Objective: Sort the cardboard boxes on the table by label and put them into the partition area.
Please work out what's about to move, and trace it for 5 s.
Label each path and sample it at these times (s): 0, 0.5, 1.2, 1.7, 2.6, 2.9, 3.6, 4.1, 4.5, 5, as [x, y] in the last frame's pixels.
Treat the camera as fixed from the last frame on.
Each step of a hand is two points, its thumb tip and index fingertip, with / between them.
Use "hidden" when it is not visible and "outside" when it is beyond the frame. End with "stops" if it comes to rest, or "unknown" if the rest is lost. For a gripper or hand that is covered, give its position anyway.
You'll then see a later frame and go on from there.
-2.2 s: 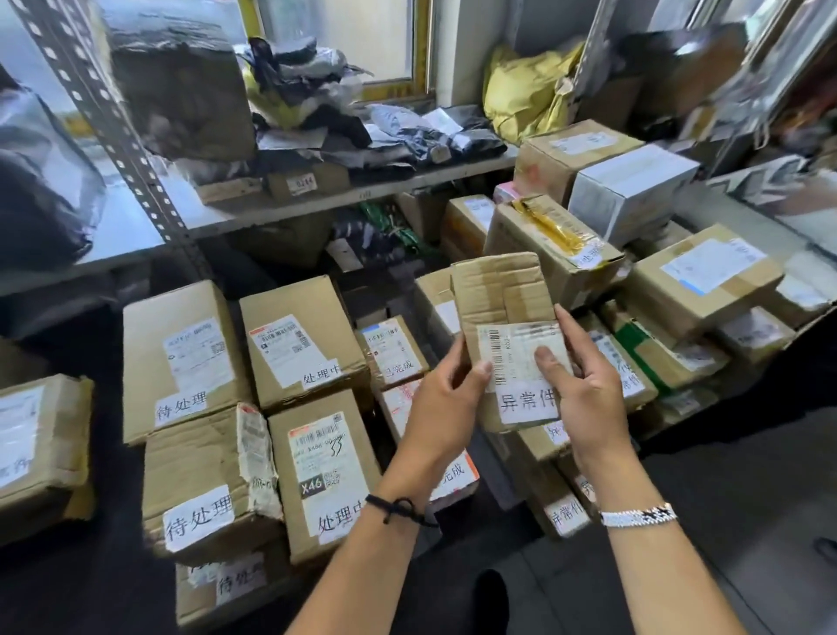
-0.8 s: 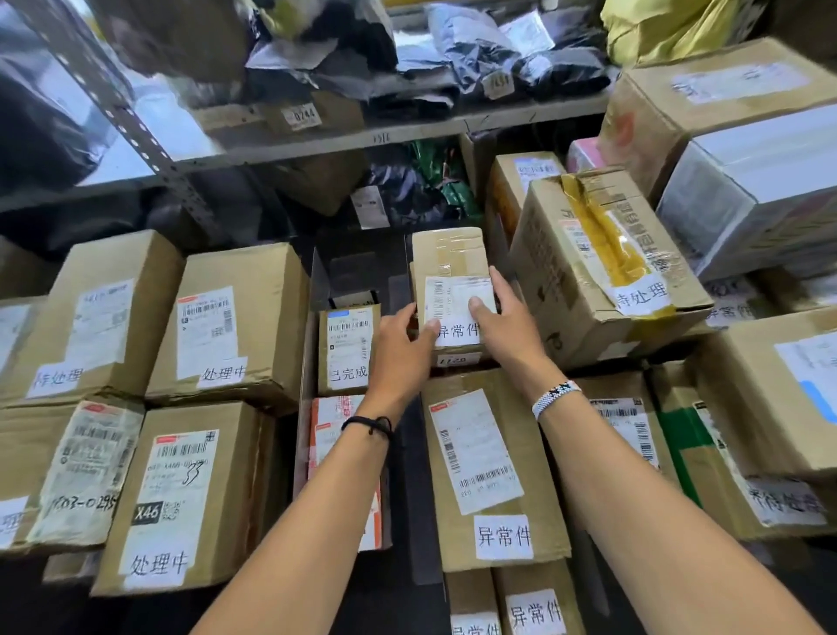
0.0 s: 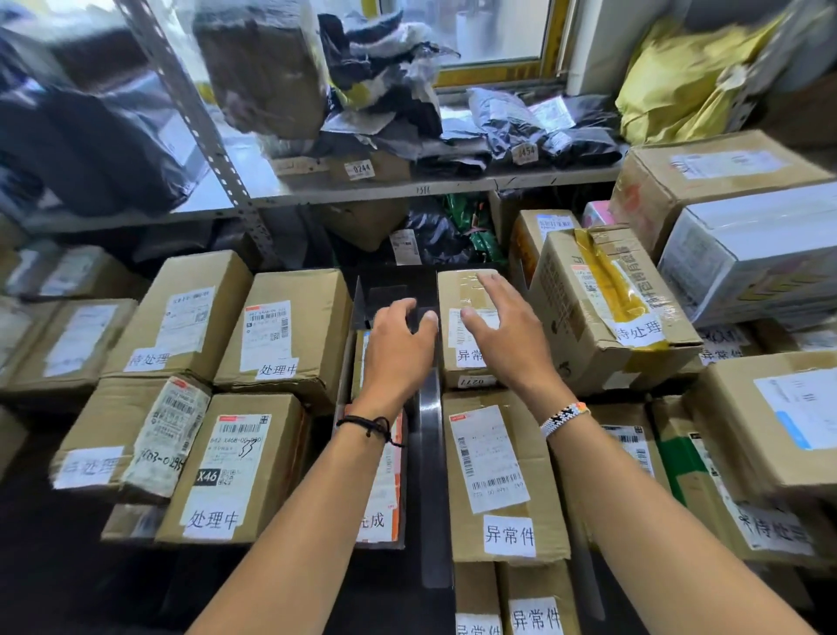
small worn brown box labeled 异常件: [469, 323] [490, 322] stops
small brown box with large white label, marked 已完成: hidden outside outside outside outside outside outside outside [1, 369] [181, 346]
left hand: [427, 308]/[411, 296] [202, 335]/[198, 315] outside outside outside outside outside outside outside/[40, 325] [184, 337]/[205, 312]
right hand: [463, 305]/[480, 269] [251, 328]/[267, 270] outside outside outside outside outside outside [30, 382]/[72, 316] [157, 371]/[245, 284]

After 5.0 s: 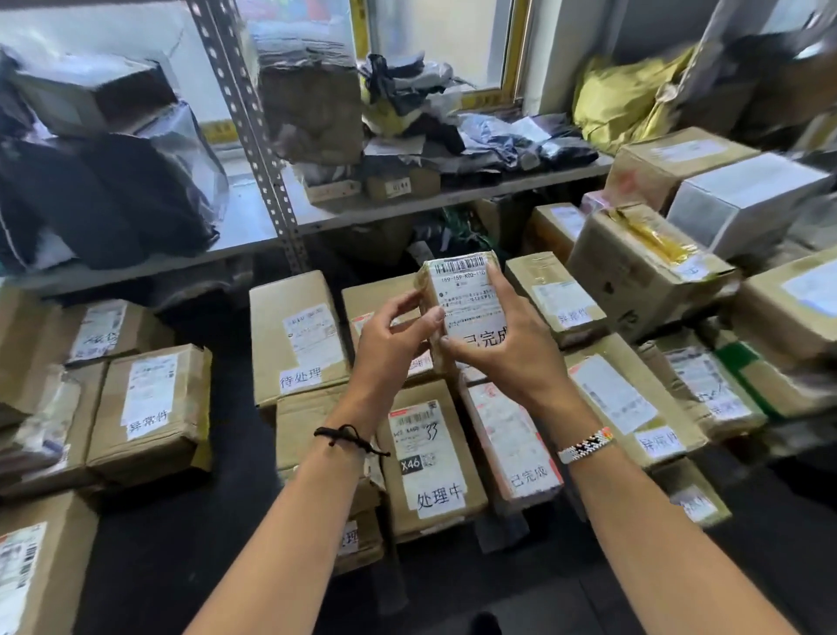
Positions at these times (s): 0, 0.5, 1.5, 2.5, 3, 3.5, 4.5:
small brown box with large white label, marked 已完成: [467, 308] [504, 290] [482, 325] [484, 316] stops
left hand: [441, 310]/[430, 294] [467, 326]/[449, 309] [460, 336]/[443, 316] [123, 384]/[82, 361] outside outside outside
right hand: [445, 335]/[494, 255] [494, 304]/[528, 252] [467, 311]/[491, 274] [156, 361]/[152, 302] outside outside [9, 259]/outside

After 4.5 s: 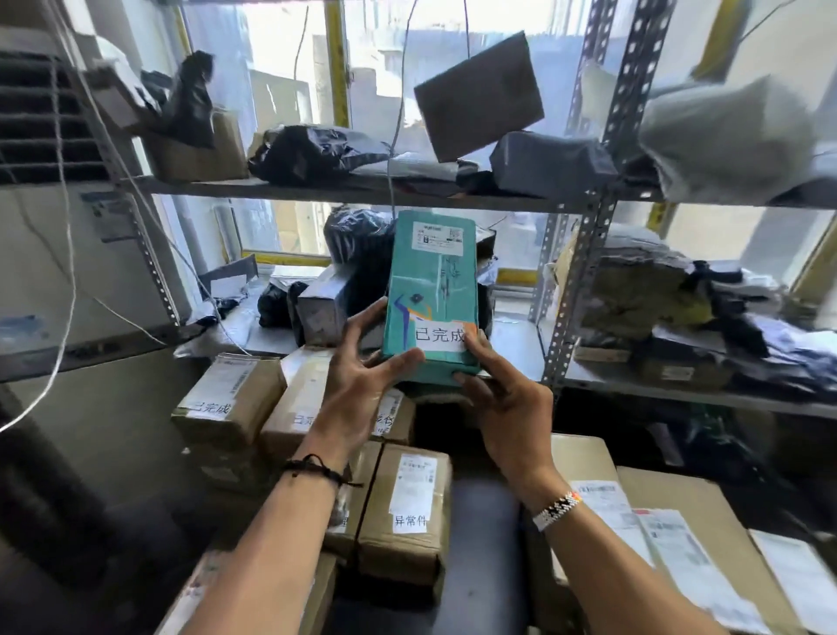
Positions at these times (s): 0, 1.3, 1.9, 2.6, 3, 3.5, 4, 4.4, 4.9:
teal box labeled 已完成: [433, 295] [821, 390] outside outside outside outside stops
left hand: [416, 350]/[384, 304] outside/[798, 382] outside outside outside outside [704, 578]/[643, 514] [516, 577]/[466, 520] [361, 482]/[331, 454]
right hand: [456, 380]/[464, 334] outside outside outside outside outside [732, 588]/[718, 515] [547, 546]/[533, 549] [375, 472]/[403, 454]

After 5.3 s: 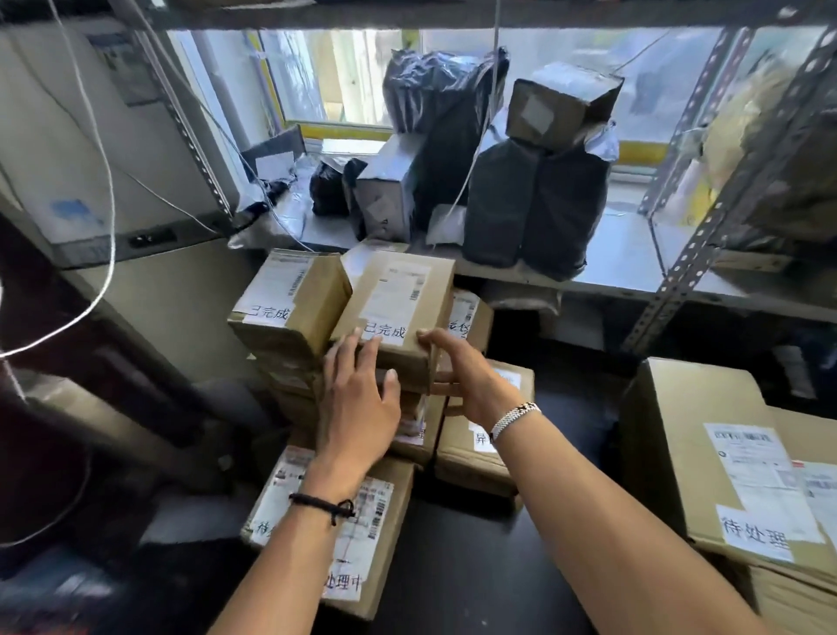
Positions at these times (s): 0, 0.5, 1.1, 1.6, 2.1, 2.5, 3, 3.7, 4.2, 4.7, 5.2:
large brown box labeled 已完成: [395, 314] [496, 252] outside outside outside outside outside outside stops
left hand: [389, 373]/[373, 336] [441, 292]/[401, 262] outside outside outside outside outside outside [691, 572]/[618, 496] [428, 486]/[407, 448] [249, 346]/[239, 336]
right hand: [415, 334]/[431, 352] [538, 316]/[535, 282] outside outside outside outside outside outside outside/[768, 521] [435, 499]/[451, 428] [324, 355]/[354, 318]

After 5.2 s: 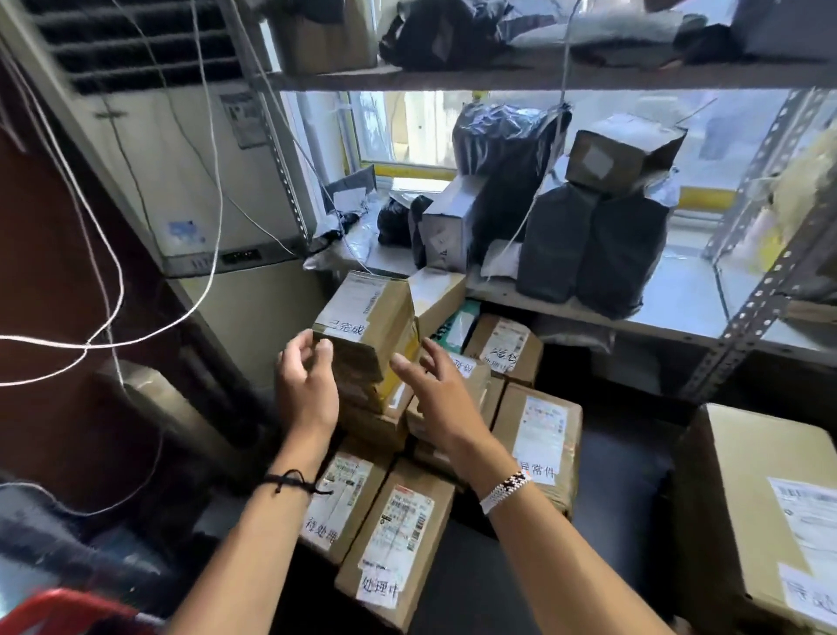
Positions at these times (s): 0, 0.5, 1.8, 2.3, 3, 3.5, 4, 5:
medium brown box labeled 已完成: [365, 323] [368, 305] outside outside outside outside stops
small yellow-taped brown box labeled 处理中: [377, 381] [377, 381] [377, 381] [377, 381] [377, 381] [377, 381] [377, 381] [377, 352]
left hand: [329, 347]/[320, 339] [331, 289]/[351, 295] outside outside outside outside outside [326, 345]/[324, 340]
right hand: [392, 358]/[417, 333] [354, 313]/[396, 290] outside outside outside outside outside [382, 376]/[412, 346]

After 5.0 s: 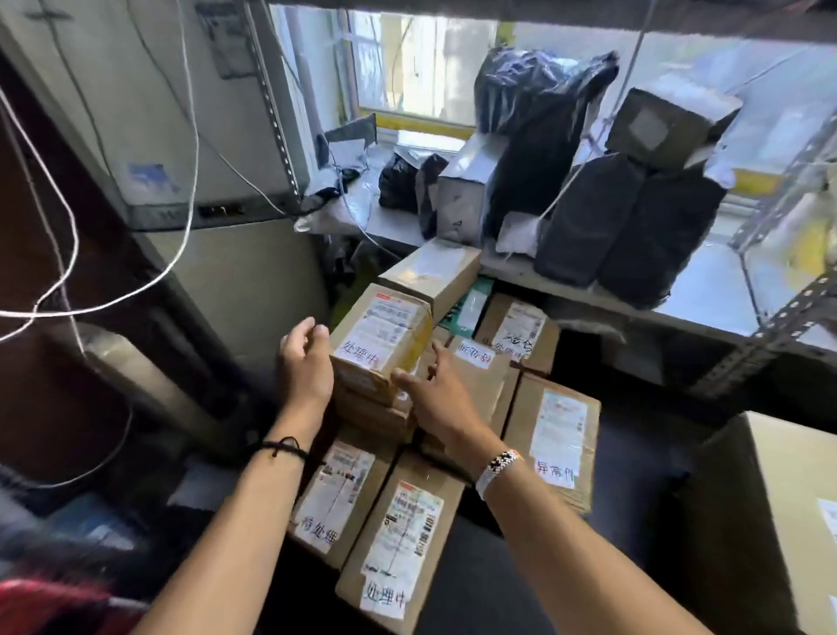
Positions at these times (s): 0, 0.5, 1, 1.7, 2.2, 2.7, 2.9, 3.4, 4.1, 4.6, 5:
small yellow-taped brown box labeled 处理中: [382, 339] [380, 326] [506, 304] outside outside outside [832, 500] outside outside stops
flat taped brown box labeled 异常件: [473, 382] [473, 382] [473, 382] [473, 382] [473, 382] [473, 382] [473, 382] [473, 382] [473, 382] [462, 385] [503, 395]
left hand: [324, 331]/[319, 324] [336, 325]/[348, 323] [491, 310]/[476, 306] outside outside outside outside outside [541, 385]/[535, 372] [496, 402]/[443, 351] [521, 439]/[491, 343]
right hand: [393, 372]/[425, 335] [381, 361]/[414, 323] [556, 355]/[579, 310] outside outside outside outside outside [569, 435]/[573, 395] [493, 447]/[478, 405] [552, 412]/[559, 399]

